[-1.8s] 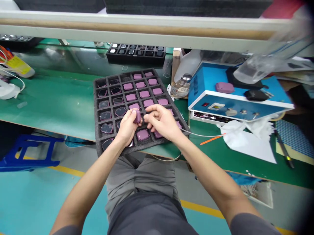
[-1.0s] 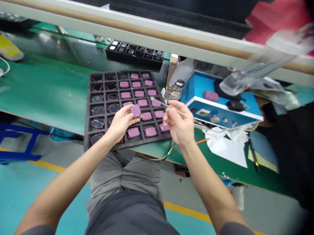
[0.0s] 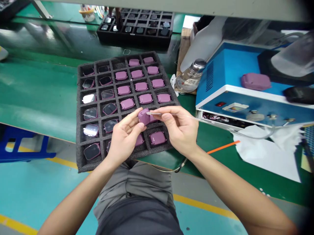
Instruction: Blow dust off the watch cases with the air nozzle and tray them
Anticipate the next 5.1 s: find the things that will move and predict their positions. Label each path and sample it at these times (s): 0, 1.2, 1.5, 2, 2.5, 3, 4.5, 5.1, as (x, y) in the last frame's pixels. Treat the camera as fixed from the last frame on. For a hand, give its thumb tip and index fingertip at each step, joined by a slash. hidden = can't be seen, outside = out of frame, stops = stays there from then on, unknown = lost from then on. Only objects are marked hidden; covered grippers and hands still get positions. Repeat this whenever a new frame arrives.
air nozzle with clear hose: (153, 114) (157, 109) (156, 108) (157, 108) (158, 108) (157, 108) (155, 112) (158, 109)
purple watch case: (144, 117) (144, 113) (144, 113) (144, 113) (144, 114) (145, 114) (130, 111) (130, 124)
purple watch case: (109, 146) hidden hidden hidden hidden hidden hidden (118, 150)
left hand: (147, 123)/(143, 108) (147, 120)/(140, 104) (147, 119)/(140, 105) (147, 120)/(140, 105) (146, 120)/(140, 104) (146, 120)/(141, 104) (128, 115)/(131, 105) (113, 158)/(121, 151)
right hand: (165, 114)/(157, 112) (163, 109)/(156, 109) (163, 109)/(155, 108) (162, 109)/(155, 108) (163, 108)/(156, 108) (162, 109)/(156, 108) (169, 111)/(162, 111) (170, 114)/(165, 110)

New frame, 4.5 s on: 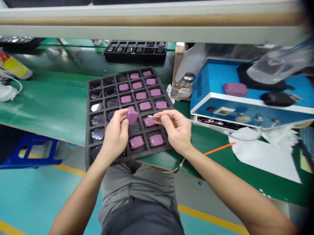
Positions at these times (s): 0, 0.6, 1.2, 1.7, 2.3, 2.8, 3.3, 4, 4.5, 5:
purple watch case: (132, 117) (132, 127) stops
purple watch case: hidden (120, 153) (145, 124) (145, 124) (145, 123) (147, 120) (148, 120) (146, 123) (146, 121) (147, 120)
left hand: (131, 120)/(133, 111) (118, 158)/(125, 152) (147, 126)/(144, 120) (148, 127)/(145, 120) (147, 127)/(146, 119) (147, 124)/(143, 117) (148, 124)/(143, 117) (147, 126)/(145, 120) (147, 124)/(143, 119) (148, 124)/(143, 118)
right hand: (163, 115)/(158, 116) (164, 118)/(161, 115) (159, 121)/(154, 120) (159, 121)/(155, 120) (158, 121)/(154, 119) (158, 116)/(153, 116) (157, 116)/(152, 116) (156, 120)/(152, 119) (156, 117)/(152, 117) (156, 117)/(151, 116)

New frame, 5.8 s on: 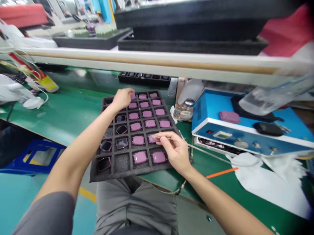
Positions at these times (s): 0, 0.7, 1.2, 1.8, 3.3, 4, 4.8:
air nozzle with clear hose: (156, 137) (156, 142) (159, 137) (160, 136) (161, 134) stops
purple watch case: (122, 143) (124, 144) (149, 137) (155, 137) (155, 135) stops
left hand: (132, 98)/(136, 98) (124, 152)/(126, 146) (152, 138)/(150, 134) (157, 141)/(155, 133) (159, 141)/(156, 132) stops
right hand: (162, 139)/(157, 139) (162, 141)/(159, 141) (166, 136)/(160, 136) (166, 138)/(162, 135) (166, 135)/(162, 135) stops

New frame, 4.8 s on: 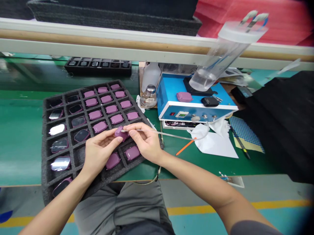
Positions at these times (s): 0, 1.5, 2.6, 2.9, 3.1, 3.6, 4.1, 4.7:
air nozzle with clear hose: (126, 131) (126, 131) (131, 131) (130, 136) (127, 138) (127, 137) (129, 131) (128, 129)
purple watch case: (121, 134) (121, 134) (100, 133) (97, 181) stops
purple watch case: (81, 136) (81, 136) (81, 136) (81, 136) (81, 136) (84, 138) (121, 133) (116, 129)
left hand: (125, 138)/(120, 129) (125, 138)/(120, 129) (94, 140)/(98, 128) (90, 184)/(100, 167) (87, 148)/(89, 138) (88, 142)/(82, 141) (121, 132)/(127, 126) (118, 130)/(117, 122)
right hand: (129, 131)/(126, 131) (130, 131)/(126, 131) (136, 131)/(133, 130) (133, 135)/(131, 135) (133, 136)/(131, 136) (132, 135)/(129, 135) (134, 130)/(131, 129) (136, 129)/(133, 128)

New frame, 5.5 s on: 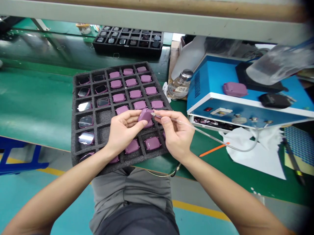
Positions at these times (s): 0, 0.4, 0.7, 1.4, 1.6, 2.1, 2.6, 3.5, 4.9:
left hand: (151, 122)/(145, 113) (152, 122)/(146, 113) (152, 124)/(147, 114) (153, 122)/(146, 112) (153, 122)/(145, 112) (152, 122)/(145, 112) (152, 122)/(146, 112) (152, 122)/(145, 112) (143, 117)/(140, 109)

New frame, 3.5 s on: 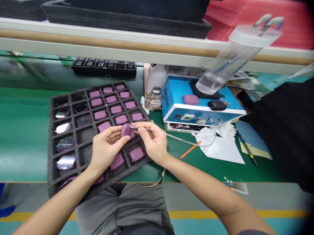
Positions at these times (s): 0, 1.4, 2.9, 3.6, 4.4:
air nozzle with clear hose: (135, 127) (134, 129) (130, 136) (137, 125) (138, 126)
purple watch case: (127, 131) (124, 129) (90, 156) stops
purple watch case: (83, 121) (83, 121) (84, 125) (126, 127) (127, 128)
left hand: (133, 137)/(127, 128) (124, 133)/(122, 126) (90, 126)/(89, 119) (131, 129)/(126, 115) (134, 133)/(130, 123)
right hand: (139, 128)/(135, 127) (139, 132)/(136, 130) (135, 136)/(133, 135) (143, 126)/(138, 125) (144, 127)/(140, 125)

